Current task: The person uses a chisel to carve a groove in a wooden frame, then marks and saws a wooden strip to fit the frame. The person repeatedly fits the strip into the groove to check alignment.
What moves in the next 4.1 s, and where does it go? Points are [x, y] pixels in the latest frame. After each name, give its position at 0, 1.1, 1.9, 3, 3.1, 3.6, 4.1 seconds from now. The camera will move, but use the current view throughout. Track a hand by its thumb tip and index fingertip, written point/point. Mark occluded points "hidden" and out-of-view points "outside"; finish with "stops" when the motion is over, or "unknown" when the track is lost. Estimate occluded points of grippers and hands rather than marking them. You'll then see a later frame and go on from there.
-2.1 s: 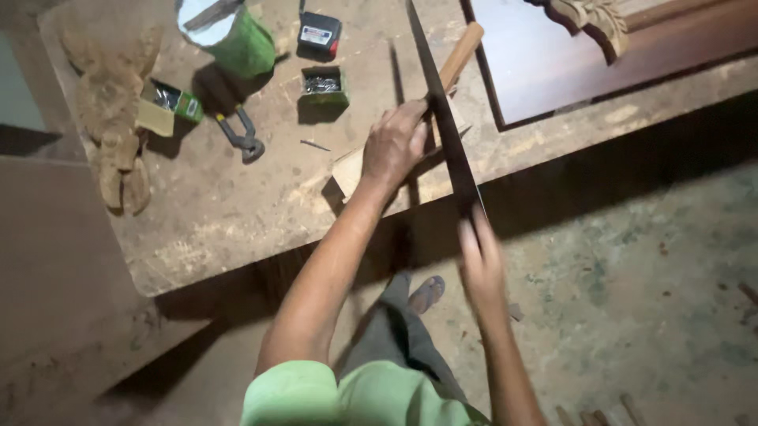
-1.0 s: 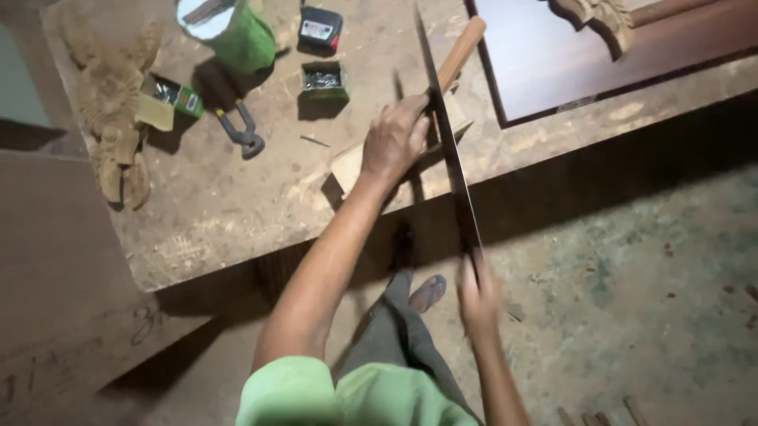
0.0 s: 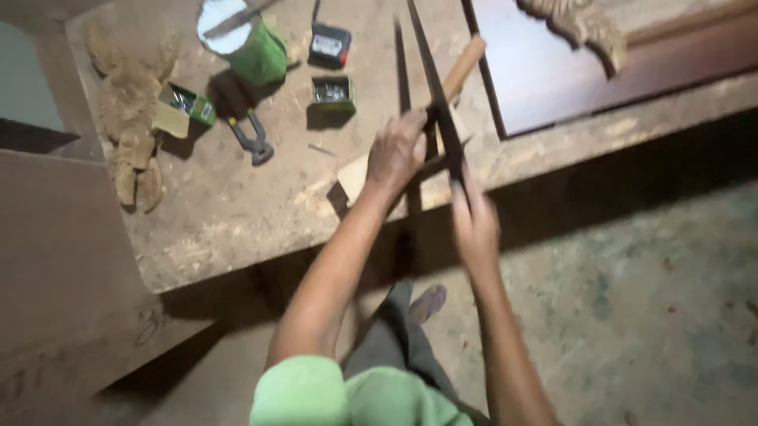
hand saw with black handle: [441, 109] [439, 118] [470, 238] [469, 208] [491, 165] outside outside
wooden molding strip: [445, 93] [442, 88] [441, 88] [421, 115] [423, 114] [417, 111] [415, 118]
short wooden offcut: hidden hidden hidden [466, 107] [466, 107] [466, 107] [482, 96]
left hand: [425, 137]/[426, 113] [420, 127]/[424, 105] [425, 127]/[426, 102] [427, 127]/[428, 102] [424, 127]/[426, 101] [429, 127]/[430, 95] [427, 125]/[419, 93]
right hand: [462, 198]/[467, 176] [460, 210]/[460, 192] [486, 336]/[479, 326] [489, 301]/[479, 293] [508, 280]/[501, 266] [423, 51]/[414, 15] [490, 131]/[482, 97]

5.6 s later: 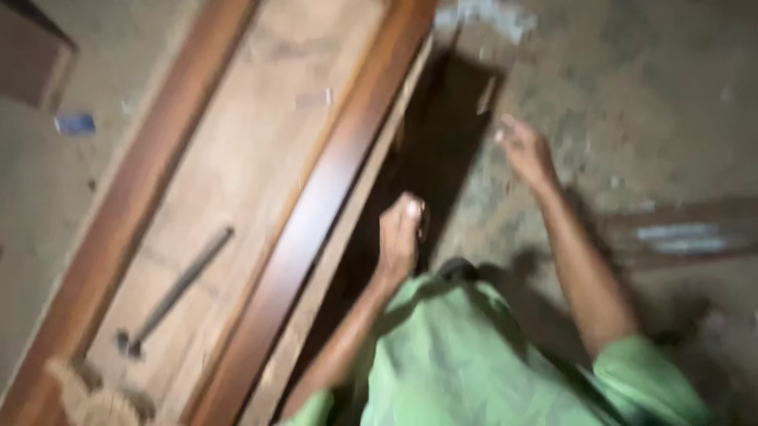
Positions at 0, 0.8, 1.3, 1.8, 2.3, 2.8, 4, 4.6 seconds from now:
wooden molding strip: [417, 219] outside outside outside outside outside outside outside
left hand: [412, 201]/[421, 218] [393, 10]/[386, 5] outside outside outside outside outside outside
right hand: [496, 147]/[502, 124] outside outside outside outside outside outside outside

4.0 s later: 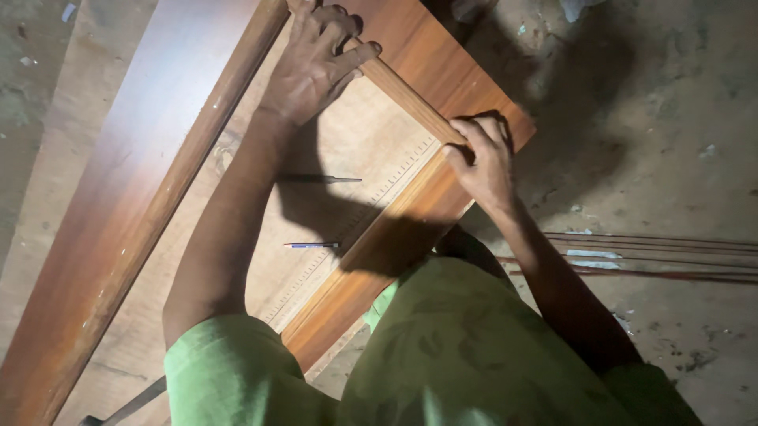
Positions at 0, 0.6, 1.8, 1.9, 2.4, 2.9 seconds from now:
left hand: [356, 75]/[370, 55] [358, 67]/[353, 24] [359, 41]/[296, 25] stops
right hand: [450, 148]/[456, 122] [433, 142]/[440, 120] [434, 139]/[442, 118] [435, 139]/[440, 118] stops

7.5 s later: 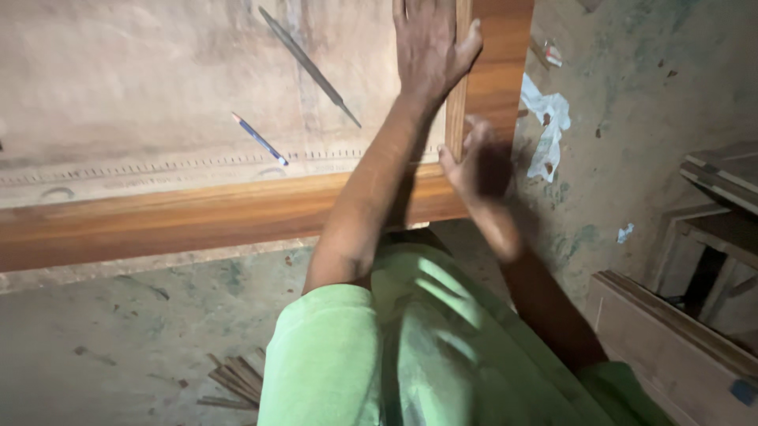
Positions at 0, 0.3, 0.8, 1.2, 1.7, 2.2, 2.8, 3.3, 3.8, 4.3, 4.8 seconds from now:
wooden molding strip: [458, 65] [461, 62] [461, 53] [463, 54] [462, 54] [462, 53] [461, 54] [463, 61] [463, 60] [463, 59] [499, 15]
left hand: [477, 29]/outside [480, 39]/outside [476, 28]/outside [477, 24]/outside [475, 27]/outside [477, 25]/outside [474, 27]/outside [480, 30]/outside [477, 30]/outside [479, 27]/outside [503, 25]/outside
right hand: [443, 156]/[470, 127] [442, 162]/[467, 127] [443, 154]/[468, 119] [443, 152]/[468, 119] [443, 155]/[469, 121] [445, 153]/[469, 119] [442, 155]/[467, 121] [443, 156]/[469, 123] [443, 156]/[468, 122] [445, 156]/[467, 125] [471, 165]/[477, 150]

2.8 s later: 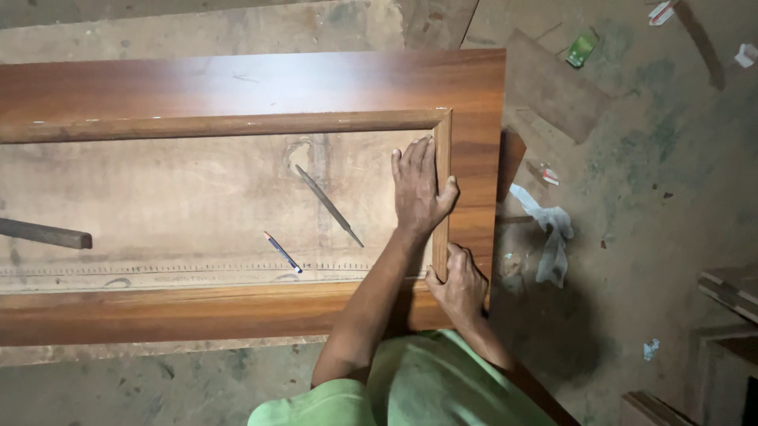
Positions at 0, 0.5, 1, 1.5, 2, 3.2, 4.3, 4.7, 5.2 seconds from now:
wooden molding strip: [442, 196] [443, 202] [443, 201] [443, 200] [459, 185] [385, 269] [456, 220] [451, 219] [450, 218]
flat metal file: [328, 205] [328, 205] [328, 205] [328, 205] [328, 205] [538, 238] [505, 298] [511, 289] [502, 275]
left hand: [451, 180]/[431, 142] [454, 184]/[435, 147] [452, 183]/[433, 145] [454, 181]/[432, 146] [464, 190]/[452, 151] [437, 292]/[450, 268] [499, 275]/[510, 261] stops
right hand: [430, 270]/[449, 245] [430, 271]/[451, 246] [430, 272]/[450, 246] [432, 271]/[450, 248] [457, 279]/[462, 265] [536, 287]/[546, 263] [503, 322]/[507, 295] [513, 305]/[514, 279] [505, 305]/[496, 283]

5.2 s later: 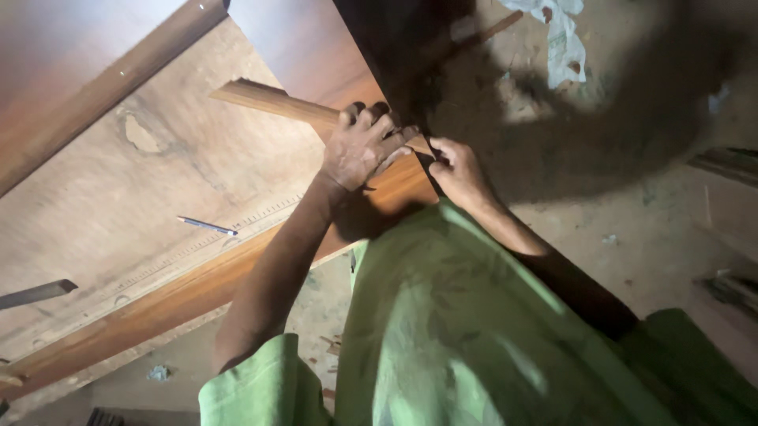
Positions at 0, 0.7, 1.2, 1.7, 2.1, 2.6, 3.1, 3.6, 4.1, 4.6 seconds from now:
flat metal file: [428, 142] [427, 147] [433, 156] [432, 155] [438, 162] [431, 148] [434, 155] [435, 157] [431, 148] [436, 163]

